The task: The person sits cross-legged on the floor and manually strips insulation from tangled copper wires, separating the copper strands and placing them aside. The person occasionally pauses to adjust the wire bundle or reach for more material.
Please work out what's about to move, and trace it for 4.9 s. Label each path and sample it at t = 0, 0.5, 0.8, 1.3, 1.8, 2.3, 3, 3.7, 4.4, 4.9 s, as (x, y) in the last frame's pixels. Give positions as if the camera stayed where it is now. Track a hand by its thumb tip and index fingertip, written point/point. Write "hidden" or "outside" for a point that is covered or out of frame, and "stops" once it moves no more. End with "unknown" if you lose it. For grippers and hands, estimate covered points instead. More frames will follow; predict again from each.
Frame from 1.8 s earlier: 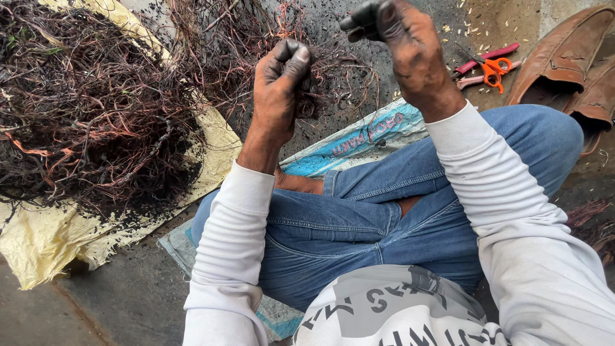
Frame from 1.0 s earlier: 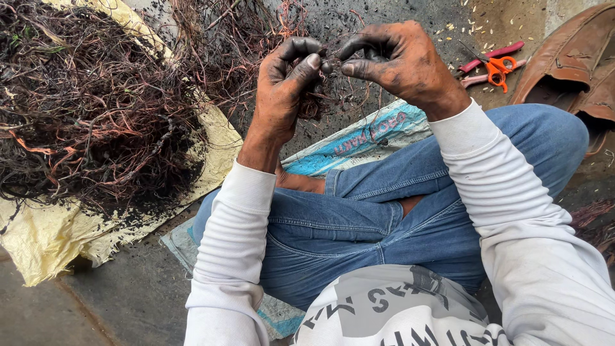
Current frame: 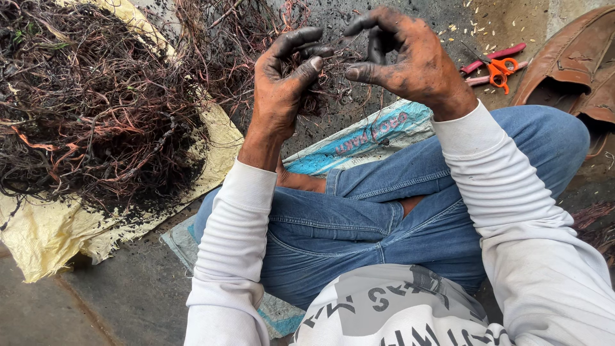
small tangled copper wire bundle: (313, 91) (315, 90) (316, 91) (311, 94) (312, 101) (309, 103) (310, 98) (307, 93) (311, 94) (306, 99)
left hand: (322, 66)/(315, 35) (322, 64)/(315, 39) (320, 63)/(313, 38) (317, 60)/(317, 40) (299, 73)/(298, 38) (296, 75)/(296, 51) (288, 66)/(299, 80) (296, 73)/(287, 79) (298, 65)/(286, 68) (292, 66)/(280, 68)
right hand: (349, 80)/(350, 36) (357, 61)/(363, 49) (361, 53)/(363, 47) (376, 27)/(377, 6) (368, 38)/(362, 17) (343, 80)/(339, 74) (357, 57)/(346, 49) (355, 68)/(355, 41) (354, 78)/(344, 53) (356, 54)/(347, 20)

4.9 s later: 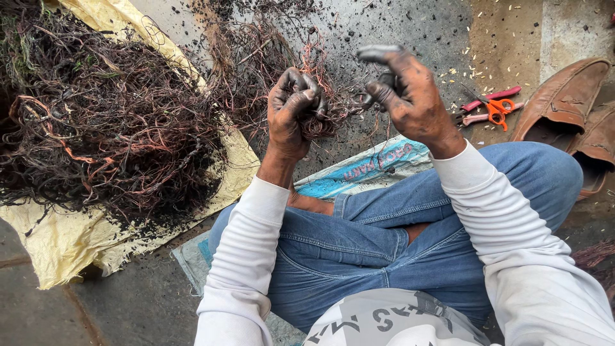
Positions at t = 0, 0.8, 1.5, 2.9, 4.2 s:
small tangled copper wire bundle: (320, 121) (325, 119) (328, 105) (346, 106) (359, 103)
left hand: (309, 91)/(298, 92) (323, 107)/(319, 94) (342, 100)/(331, 100) (348, 102)/(348, 88) (345, 96)/(344, 81)
right hand: (368, 84)/(362, 55) (353, 115)/(355, 98) (346, 104)/(348, 91) (350, 102)/(354, 86) (376, 97)/(378, 81)

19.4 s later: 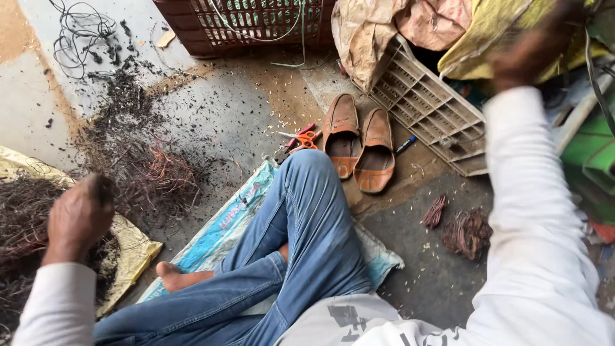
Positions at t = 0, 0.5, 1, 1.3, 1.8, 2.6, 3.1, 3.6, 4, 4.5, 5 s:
small tangled copper wire bundle: (101, 197) (106, 244) (126, 240) (128, 235) (121, 219) (154, 218) (151, 213) (171, 213) (178, 218) (167, 211) (174, 200)
left hand: (107, 187)/(105, 190) (121, 235)/(107, 210) (127, 237)/(123, 228) (133, 233)/(121, 216) (128, 199)/(127, 200) (150, 206)/(152, 207) (153, 211)/(147, 202) (178, 214)/(179, 211) (176, 212)/(182, 215) (175, 214)/(175, 209) (174, 199)/(179, 196)

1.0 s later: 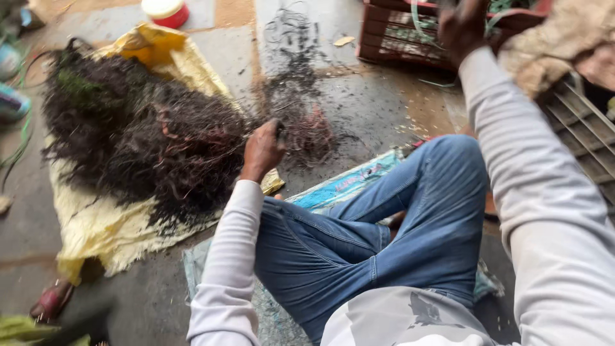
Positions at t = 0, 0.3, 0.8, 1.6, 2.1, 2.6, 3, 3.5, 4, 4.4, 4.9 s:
small tangled copper wire bundle: (279, 137) (274, 138) (267, 128) (303, 130) (302, 126) (313, 133) (312, 142) (310, 131) stops
left hand: (281, 134)/(280, 127) (278, 138)/(275, 122) (278, 114)/(275, 116) (304, 120)/(303, 122) (305, 124)/(300, 118) (318, 136)/(316, 136) (314, 136)/(313, 142) (313, 136)/(311, 135) (316, 125)/(317, 126) (314, 125)/(313, 124) (312, 125)/(310, 123)
right hand: (433, 3)/outside (455, 15)/outside (575, 16)/(586, 13) (323, 120)/(322, 107) (321, 119)/(322, 109) (321, 123)/(323, 111) (328, 108)/(330, 103) (318, 124)/(319, 120) (323, 118)/(323, 114) (323, 122)/(320, 118) (323, 125)/(320, 120)

